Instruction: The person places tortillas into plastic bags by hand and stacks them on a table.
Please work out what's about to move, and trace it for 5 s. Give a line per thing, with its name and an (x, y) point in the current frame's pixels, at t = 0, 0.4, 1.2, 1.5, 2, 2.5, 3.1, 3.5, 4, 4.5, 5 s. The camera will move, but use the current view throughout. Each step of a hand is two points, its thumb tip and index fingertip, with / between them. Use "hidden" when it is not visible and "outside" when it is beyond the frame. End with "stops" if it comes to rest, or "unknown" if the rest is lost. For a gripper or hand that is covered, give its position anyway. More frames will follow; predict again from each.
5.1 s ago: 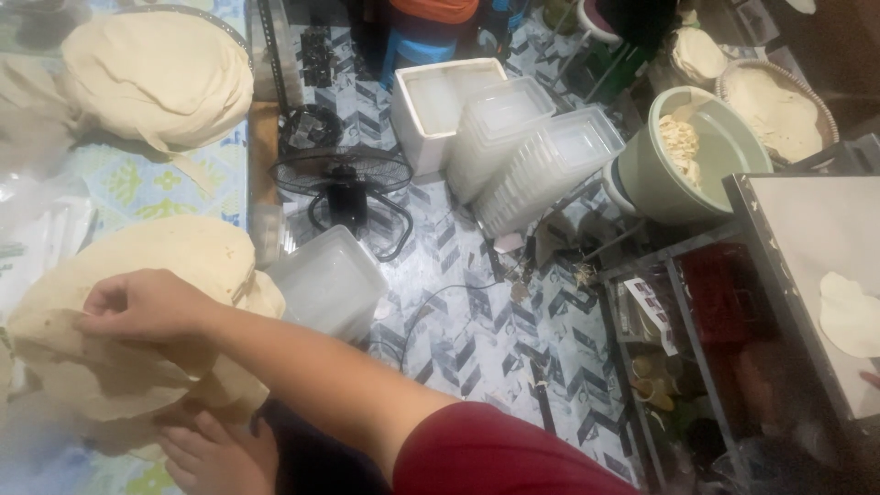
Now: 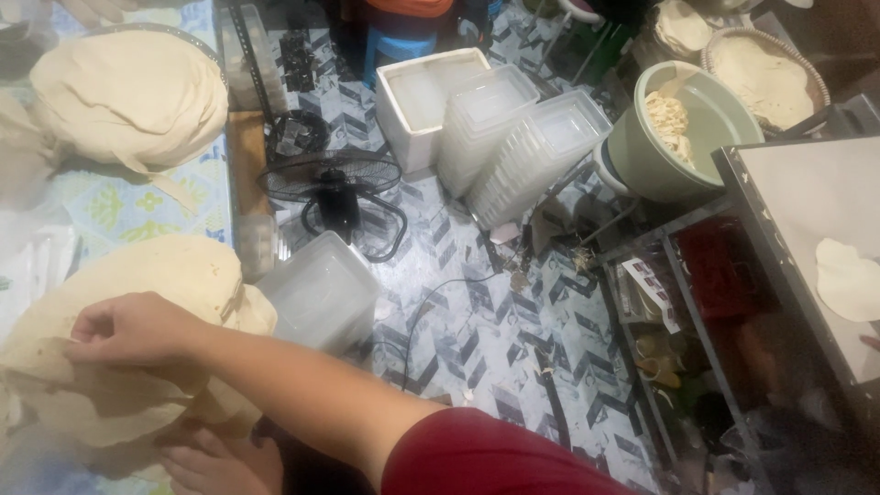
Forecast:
round tortilla: (131, 289) (132, 280) (132, 274) (134, 269) (135, 262) (134, 261) (132, 260) (133, 257) (135, 255) (156, 263) (208, 241)
left hand: (265, 421)/(182, 420) (262, 411)/(186, 416) (262, 410)/(184, 415) (267, 412)/(185, 411) (262, 405)/(187, 407) (259, 410)/(188, 406) (256, 408)/(186, 409) (258, 411)/(185, 401) stops
right hand: (70, 359)/(78, 352) (71, 346)/(83, 342) (68, 341)/(81, 335) (72, 335)/(85, 330) (72, 325)/(86, 320) (71, 320)/(84, 317) (68, 318)/(78, 313) (70, 314)/(80, 308) (70, 310)/(80, 306) (97, 289)/(101, 285) (256, 169)/(223, 173)

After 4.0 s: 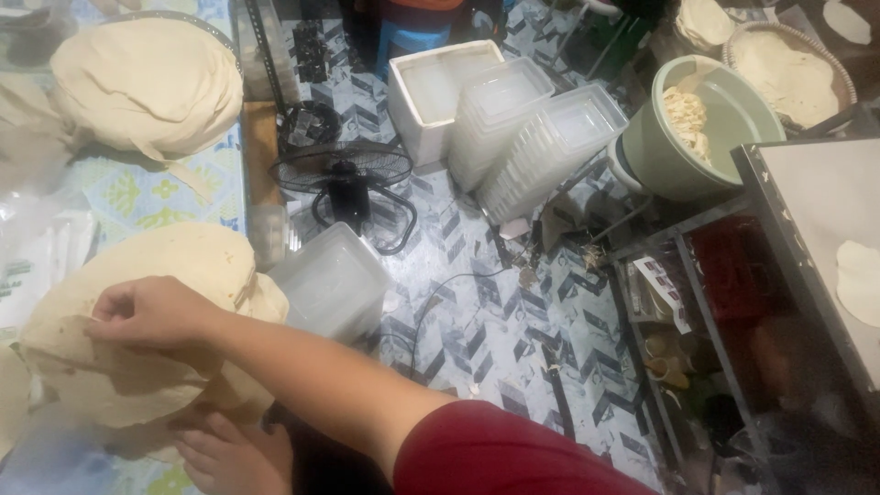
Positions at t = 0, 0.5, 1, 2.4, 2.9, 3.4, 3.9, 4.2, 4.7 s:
round tortilla: (147, 275) (167, 282) (210, 259) outside stops
left hand: (275, 423)/(205, 413) (281, 418)/(215, 412) (277, 423)/(209, 415) outside outside outside outside outside outside
right hand: (87, 332)/(97, 327) (110, 310)/(115, 306) (254, 183)/(222, 190) outside outside outside outside outside outside

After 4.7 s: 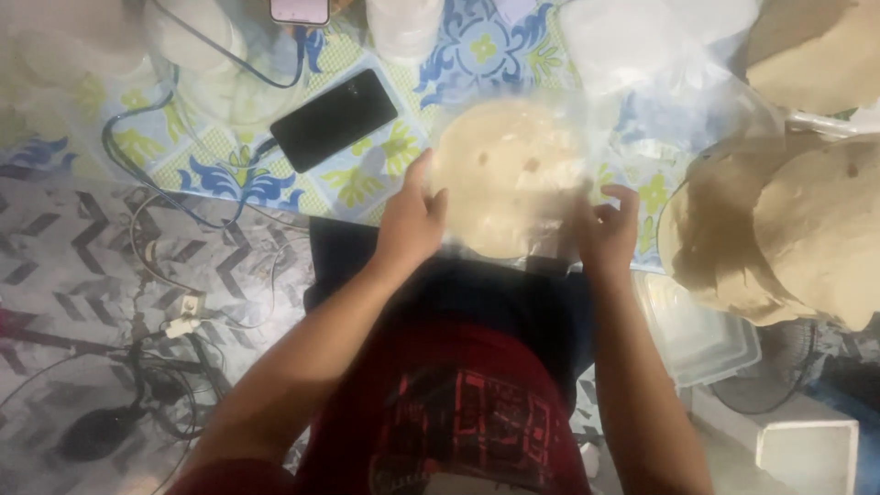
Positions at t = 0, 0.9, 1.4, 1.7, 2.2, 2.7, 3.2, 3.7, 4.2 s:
round tortilla: (822, 231) (822, 231) (822, 231) (867, 238) (873, 250) (744, 240) (568, 227) (509, 199) (509, 199)
clear plastic sheet: (687, 121) (687, 121) (687, 121) (687, 121) (687, 121) (687, 121) (687, 121) (687, 121) (697, 142)
left hand: (444, 196)/(424, 153) (486, 195)/(485, 148) (469, 189)/(468, 159) (466, 190)/(464, 161) (470, 189)/(469, 162) (554, 238)/(548, 168) (474, 206)/(495, 196) (440, 236)/(463, 224) (474, 175)/(462, 167)
right hand: (580, 203)/(604, 192) (554, 205)/(577, 164) (832, 256)/(855, 247) (779, 205)/(791, 203) outside unknown

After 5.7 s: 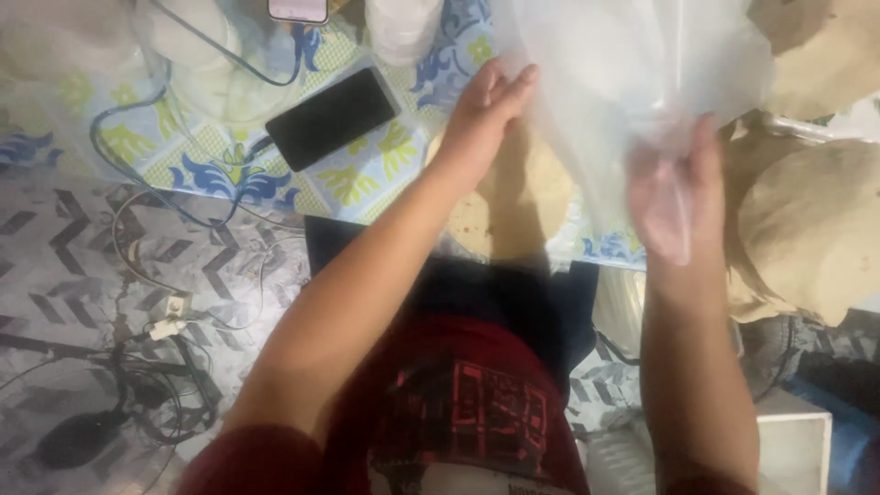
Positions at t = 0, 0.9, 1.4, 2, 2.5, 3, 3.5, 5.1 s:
clear plastic sheet: (633, 117) (675, 230) (622, 141) (510, 168) (503, 177) stops
left hand: (534, 75)/(512, 59) (607, 90)/(565, 45) (543, 106)/(519, 50) (444, 165)/(430, 122) (467, 187)/(469, 139) (460, 180)/(455, 143) (464, 180)/(458, 144) (456, 186)/(448, 153)
right hand: (722, 124)/(690, 135) (759, 231)/(739, 197) (690, 147)/(657, 132) (568, 168)/(599, 161) (509, 194)/(529, 151) (731, 196)/(761, 196) (756, 198)/(753, 193) (829, 198)/(830, 202)

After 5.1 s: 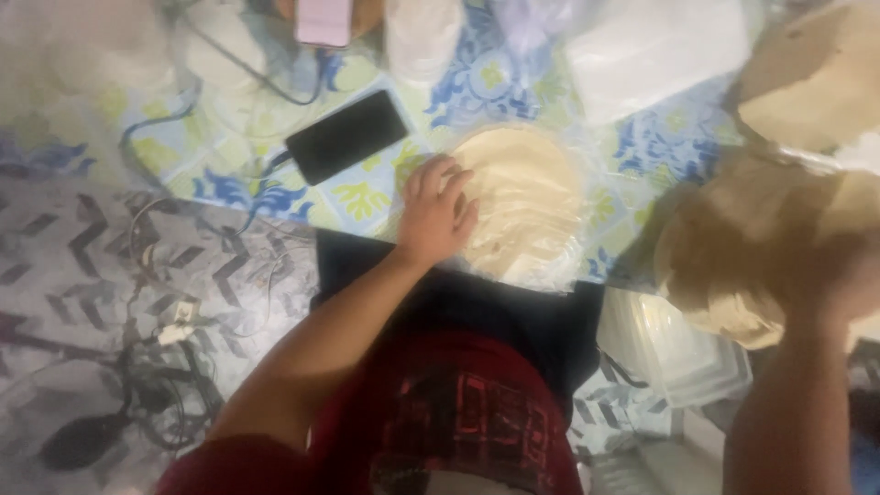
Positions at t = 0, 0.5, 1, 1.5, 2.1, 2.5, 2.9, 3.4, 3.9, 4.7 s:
round tortilla: (818, 241) outside outside (567, 243) (514, 202) stops
clear plastic sheet: hidden hidden hidden hidden (647, 52) (643, 37) (598, 135) (518, 187) (512, 202) (512, 202)
left hand: (475, 204)/(467, 173) (469, 200)/(465, 169) (542, 221)/(528, 164) (486, 225)/(497, 217) (439, 251)/(458, 241) (459, 238)/(464, 222) (521, 124)/(488, 92) (458, 183)/(439, 147) (500, 204)/(499, 159) (467, 194)/(464, 158)
right hand: (845, 226)/(845, 230) outside outside (627, 268)/(628, 259) (544, 134)/(561, 99) (556, 57)/(561, 55) (677, 145)/(665, 114) (572, 218)/(599, 209) (528, 200)/(550, 163) (756, 233)/(756, 233)

